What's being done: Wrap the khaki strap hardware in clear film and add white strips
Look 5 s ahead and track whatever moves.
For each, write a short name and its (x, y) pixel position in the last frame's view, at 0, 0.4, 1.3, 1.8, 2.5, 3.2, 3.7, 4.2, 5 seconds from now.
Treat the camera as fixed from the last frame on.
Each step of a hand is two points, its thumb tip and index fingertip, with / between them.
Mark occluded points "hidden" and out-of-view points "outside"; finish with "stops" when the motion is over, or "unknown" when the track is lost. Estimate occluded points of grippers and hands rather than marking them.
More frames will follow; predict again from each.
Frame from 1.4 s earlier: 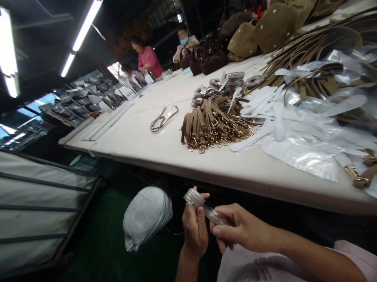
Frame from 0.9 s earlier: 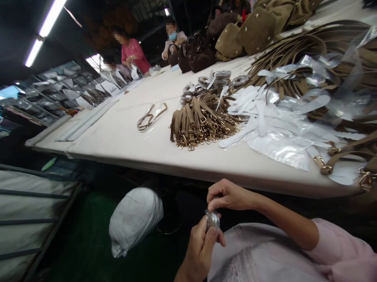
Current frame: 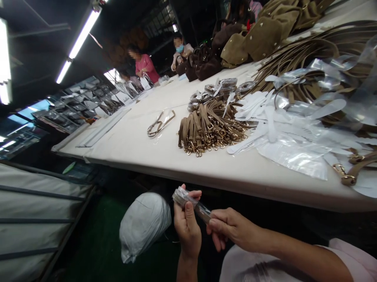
coiled khaki strap in clear film: (186, 201) (210, 214) (196, 209) (188, 203) (216, 218) (222, 228) (195, 211) (204, 206) (230, 230)
left hand: (188, 202)/(190, 191) (211, 225)/(220, 222) (186, 207)/(193, 193) (195, 203)/(198, 196) (223, 228)/(222, 215) (213, 235)/(235, 244) (184, 215)/(194, 202) (209, 211)/(215, 204) (237, 242)/(242, 234)
right hand: (207, 220)/(211, 235) (219, 211)/(226, 212) (217, 215)/(213, 220) (214, 215)/(214, 229) (227, 198)/(221, 199) (219, 203)/(214, 179) (216, 219)/(221, 233) (219, 234)/(225, 246) (236, 230)/(239, 243)

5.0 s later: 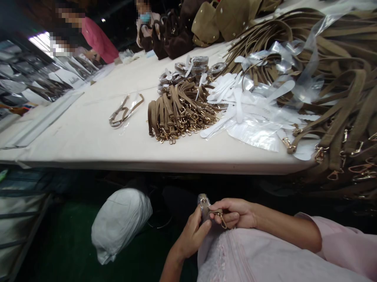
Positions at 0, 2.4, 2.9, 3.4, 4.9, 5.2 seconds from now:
white serrated strip: hidden (216, 87) (210, 45) (195, 178) (200, 210) (206, 209)
right hand: (209, 206)/(213, 217) (215, 88)/(218, 91) (206, 57)/(202, 66) (206, 190)/(202, 176) (211, 211)/(209, 212) (211, 219)/(204, 212)

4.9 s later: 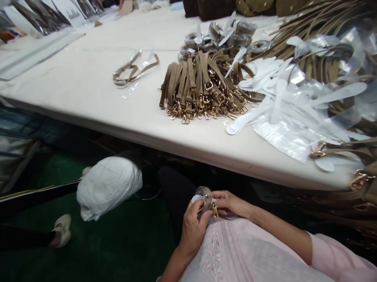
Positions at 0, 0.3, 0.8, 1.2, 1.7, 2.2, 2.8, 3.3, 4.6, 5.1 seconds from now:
coiled khaki strap in clear film: (204, 199) (202, 199) (206, 187) (208, 190) (200, 193) (198, 199) (199, 205) (194, 206) (195, 225) (196, 226)
white serrated strip: (197, 200) (204, 200) (210, 197) (211, 199) (203, 202) (208, 208) (206, 208) (194, 208) (190, 216) (189, 215)
left hand: (208, 209)/(208, 205) (204, 209)/(205, 205) (206, 199)/(208, 192) (201, 196)/(202, 187) (202, 202)/(203, 189) (197, 204)/(195, 197) (200, 208)/(199, 209) (192, 211)/(193, 213) (185, 215)/(188, 215) (186, 214)/(189, 215)
right hand: (211, 205)/(206, 204) (209, 212)/(202, 203) (212, 194)/(214, 196) (213, 195)/(215, 197) (208, 205)/(210, 206) (203, 198)/(203, 209) (203, 208)/(207, 204) (215, 233)/(199, 212) (191, 215)/(189, 214) (188, 216)/(192, 214)

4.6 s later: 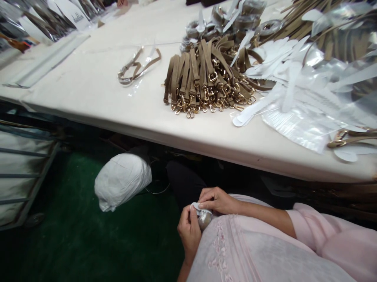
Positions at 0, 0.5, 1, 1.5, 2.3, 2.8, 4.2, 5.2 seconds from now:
coiled khaki strap in clear film: (204, 217) (204, 218) (205, 219) (204, 221) (200, 224) (200, 222) (197, 224) (201, 223)
white serrated strip: (199, 208) (197, 207) (198, 207) (198, 209) (198, 215) (197, 217) (197, 217) (196, 211)
left hand: (193, 207)/(197, 208) (194, 206)/(198, 207) (196, 210)/(201, 207) (197, 211)/(200, 209) (195, 212)/(197, 212) (191, 218)/(194, 223) (192, 209)/(189, 216) (201, 208)/(200, 209)
right hand: (199, 207)/(197, 207) (196, 208)/(200, 206) (196, 212)/(203, 208) (197, 211)/(200, 208) (200, 213)/(200, 213) (199, 213)/(203, 219) (206, 227)/(211, 229) (205, 221)/(208, 221)

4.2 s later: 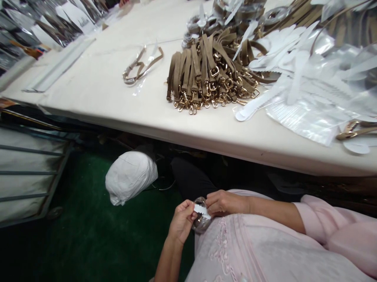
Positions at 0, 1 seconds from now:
left hand: (196, 203)/(193, 210) (205, 202)/(204, 203)
right hand: (210, 219)/(214, 222) (209, 213)/(212, 214)

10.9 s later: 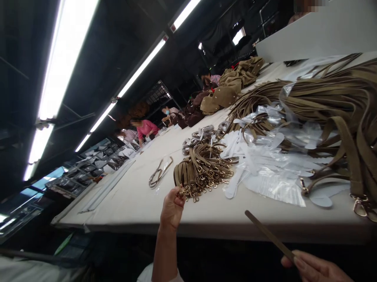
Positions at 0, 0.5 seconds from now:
short khaki strap with gold clasp: (180, 184) (242, 248)
left hand: (182, 186)/(182, 189) outside

